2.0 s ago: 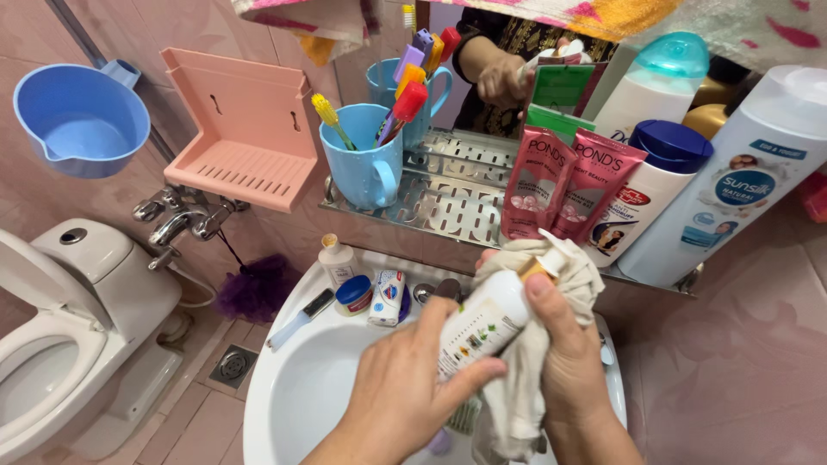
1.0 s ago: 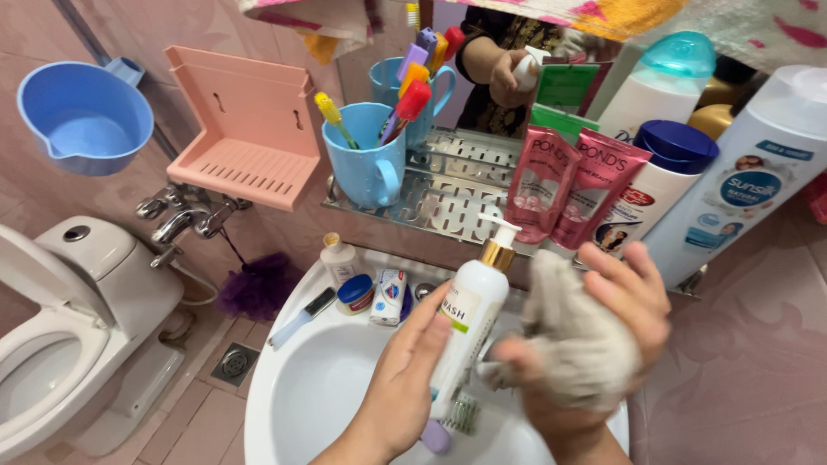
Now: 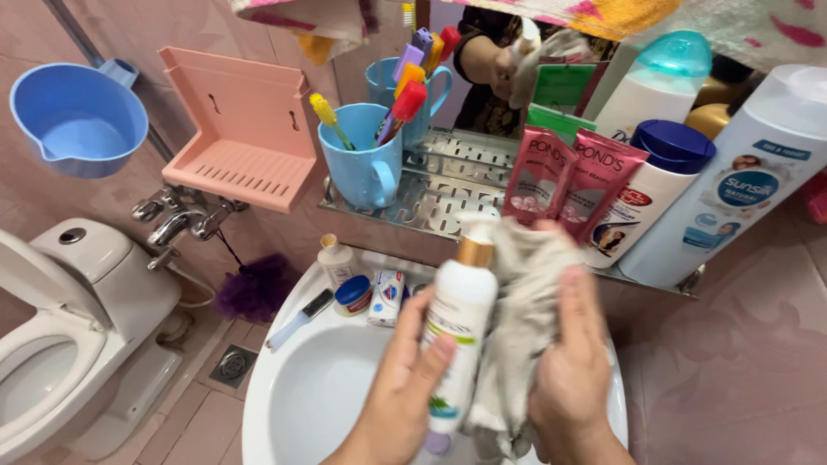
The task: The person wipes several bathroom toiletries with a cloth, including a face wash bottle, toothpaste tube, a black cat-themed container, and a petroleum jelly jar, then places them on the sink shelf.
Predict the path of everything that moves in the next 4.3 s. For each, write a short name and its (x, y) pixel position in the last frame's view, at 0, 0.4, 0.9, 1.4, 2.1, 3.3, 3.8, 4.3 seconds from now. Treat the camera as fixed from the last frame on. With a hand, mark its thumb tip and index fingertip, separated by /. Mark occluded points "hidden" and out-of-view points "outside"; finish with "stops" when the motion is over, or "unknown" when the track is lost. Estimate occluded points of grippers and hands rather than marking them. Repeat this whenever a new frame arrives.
white face wash pump bottle: (457, 333) (481, 331) (485, 336) (440, 332) (431, 357) (450, 329) (474, 344) (473, 333)
beige wiping cloth: (519, 323) (510, 357) (585, 316) (581, 333) (478, 326) (494, 354) (499, 373) (512, 349)
left hand: (445, 334)/(451, 289) (488, 364)/(445, 295) (499, 377)/(464, 296) (463, 360)/(434, 298) (382, 361)/(426, 292) (468, 360)/(398, 266) (466, 385)/(415, 275) (483, 377)/(444, 285)
right hand: (580, 282)/(548, 242) (578, 278)/(524, 269) (696, 277)/(612, 231) (711, 294)/(599, 261) (480, 375)/(481, 309) (494, 314)/(542, 239) (512, 308)/(498, 262) (518, 305)/(566, 243)

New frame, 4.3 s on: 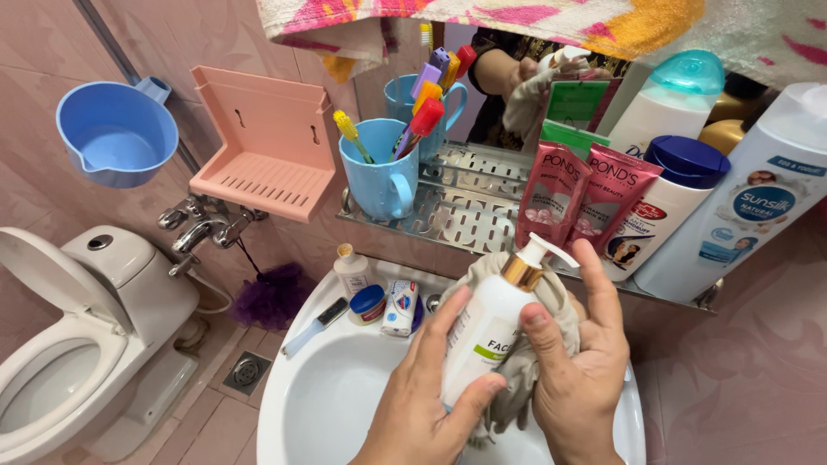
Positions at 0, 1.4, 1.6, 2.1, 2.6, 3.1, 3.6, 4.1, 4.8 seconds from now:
white face wash pump bottle: (485, 338) (393, 312) (444, 350) (328, 312) (333, 325) (465, 207) (492, 170) (503, 172) (510, 186)
beige wiping cloth: (523, 355) (514, 353) (499, 345) (455, 366) (421, 371) (515, 340) (544, 312) (546, 312) (613, 323)
left hand: (494, 382)/(457, 290) (383, 317)/(404, 290) (413, 346)/(425, 307) (348, 312)/(350, 281) (415, 337)/(355, 289) (500, 240)/(465, 194) (513, 197)/(488, 161) (506, 204)/(487, 166) (444, 369)/(443, 360)
right hand: (529, 312)/(576, 252) (541, 340)/(548, 282) (495, 354)/(492, 287) (489, 332)/(464, 297) (431, 376)/(402, 325) (544, 326)/(543, 276) (537, 322)/(553, 273) (537, 318)/(553, 274) (622, 319)/(637, 282)

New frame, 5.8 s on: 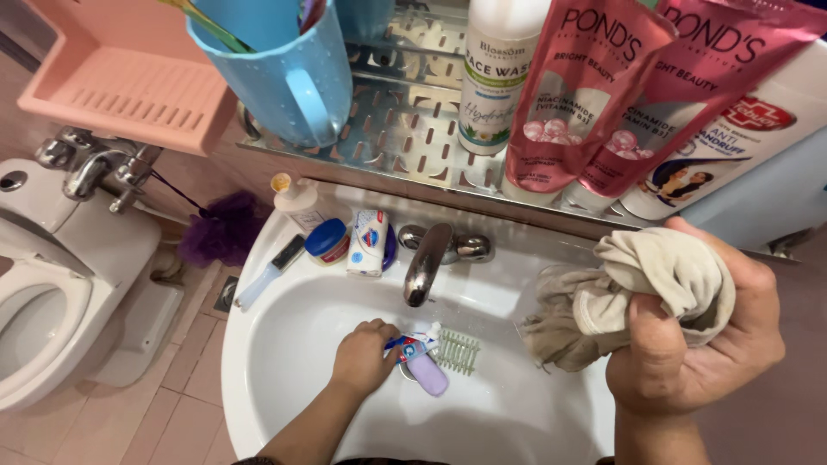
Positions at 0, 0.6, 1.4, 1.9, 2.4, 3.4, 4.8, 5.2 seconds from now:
beige wiping cloth: (633, 291) (604, 332) (585, 294) (549, 299) (494, 281) (530, 288) (502, 275) (479, 301)
blue toothpaste tube with white cap: (411, 346) (401, 375) (401, 357) (386, 363) (343, 338) (399, 341) (541, 270) (518, 296)
left hand: (398, 350)/(396, 339) (348, 325)/(341, 321) (377, 382)/(385, 360) (375, 386)/(368, 367) (363, 363)/(368, 293) (412, 364)/(400, 326) (425, 350)/(409, 292) (385, 358)/(417, 344)
right hand: (652, 300)/(682, 241) (619, 322)/(645, 251) (605, 290)/(625, 237) (573, 279)/(581, 227) (574, 238)/(539, 200) (545, 264)/(511, 231) (530, 278)/(552, 237) (557, 242)/(533, 214)

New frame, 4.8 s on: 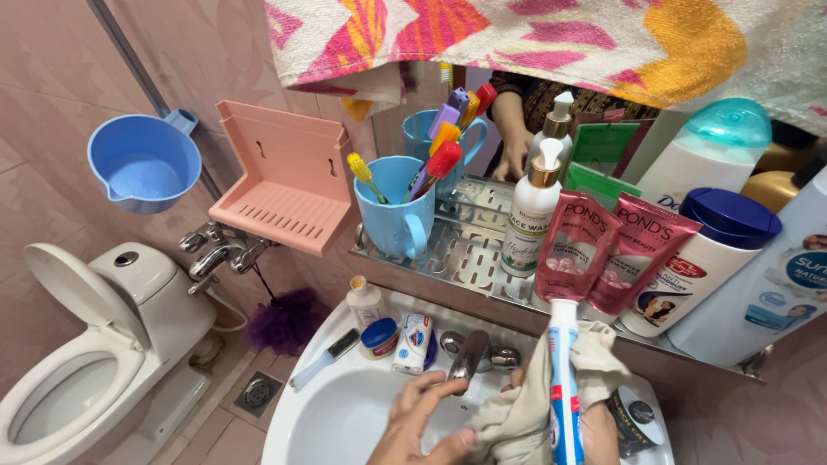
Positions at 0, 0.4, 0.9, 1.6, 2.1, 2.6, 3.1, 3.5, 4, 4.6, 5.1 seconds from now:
beige wiping cloth: (530, 394) (514, 399) (471, 377) (477, 424) (472, 387) (456, 367) (435, 392) (462, 409) (461, 404) (463, 406) (444, 397)
blue toothpaste tube with white cap: (565, 391) (546, 399) (482, 384) (491, 375) (498, 386) (550, 369) (553, 374) (570, 383) (492, 350) (460, 362) (434, 371)
left hand: (468, 435)/(458, 383) (438, 434)/(461, 430) (427, 433)/(448, 362) (463, 448)/(464, 380) (442, 350)/(450, 335) (413, 339)/(456, 300) (416, 349)/(434, 305) (494, 403)/(505, 360) (469, 375)/(478, 368) (446, 363)/(456, 338) (428, 360)/(427, 320)
right hand: (556, 400)/(574, 364) (577, 358)/(557, 335) (513, 378)/(524, 323) (532, 379)/(520, 333) (563, 375)/(544, 350) (610, 360)/(607, 330) (618, 408)/(652, 398) (629, 394)/(633, 371) (494, 390)/(512, 329) (479, 405)/(451, 367) (461, 440)/(431, 405)

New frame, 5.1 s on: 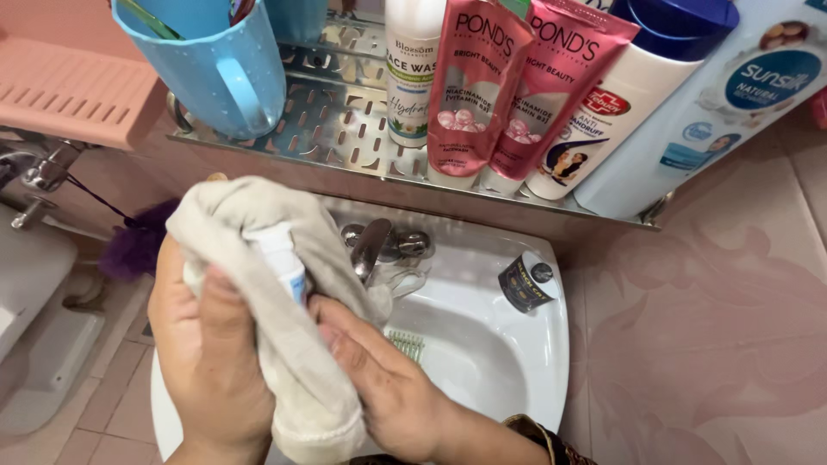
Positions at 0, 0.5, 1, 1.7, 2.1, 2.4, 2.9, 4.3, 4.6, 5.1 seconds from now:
beige wiping cloth: (282, 310) (301, 262) (292, 305) (261, 368) (247, 343) (288, 278) (261, 236) (321, 300) (351, 301) (301, 302)
blue toothpaste tube with white cap: (287, 274) (365, 303) (364, 323) (407, 259) (371, 276) (378, 288) (334, 209) (370, 240) (393, 291) (359, 279)
left hand: (237, 267)/(247, 207) (316, 240)/(305, 215) (235, 217)/(288, 185) (245, 307)/(227, 288) (195, 272)/(236, 213) (216, 230)/(267, 154) (220, 154)/(109, 10) (304, 223)/(145, 40) (387, 302)/(266, 134) (291, 226)/(178, 83)
right hand: (342, 341)/(310, 308) (349, 321)/(343, 261) (375, 348)/(339, 305) (415, 320)/(405, 196) (377, 337)/(367, 238) (398, 324)/(392, 277) (414, 339)/(397, 279) (393, 335)/(383, 300) (378, 363)/(354, 300) (377, 374)/(340, 362)

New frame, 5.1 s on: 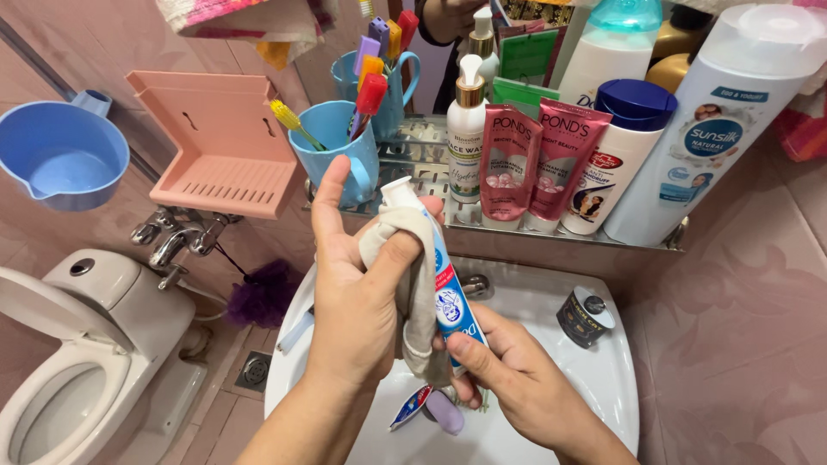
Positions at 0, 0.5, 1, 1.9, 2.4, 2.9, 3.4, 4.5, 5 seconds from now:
beige wiping cloth: (411, 284) (452, 286) (460, 292) (429, 300) (440, 304) (428, 285) (458, 309) (448, 302) (444, 284)
blue toothpaste tube with white cap: (442, 278) (462, 252) (473, 248) (446, 261) (451, 256) (452, 274) (464, 261) (461, 262) (460, 253)
left hand: (410, 234)/(347, 164) (473, 282)/(413, 194) (482, 288)/(395, 192) (444, 281)/(371, 195) (453, 298)/(382, 212) (429, 256)/(366, 185) (480, 307)/(436, 239) (467, 307)/(469, 283) (461, 266)/(464, 245)
right hand: (458, 337)/(429, 338) (475, 328)/(445, 305) (479, 320)/(457, 286) (454, 345)/(432, 334) (458, 333)/(434, 309) (455, 338)/(432, 316) (468, 330)/(449, 298) (450, 345)/(440, 334) (451, 341)/(436, 326)

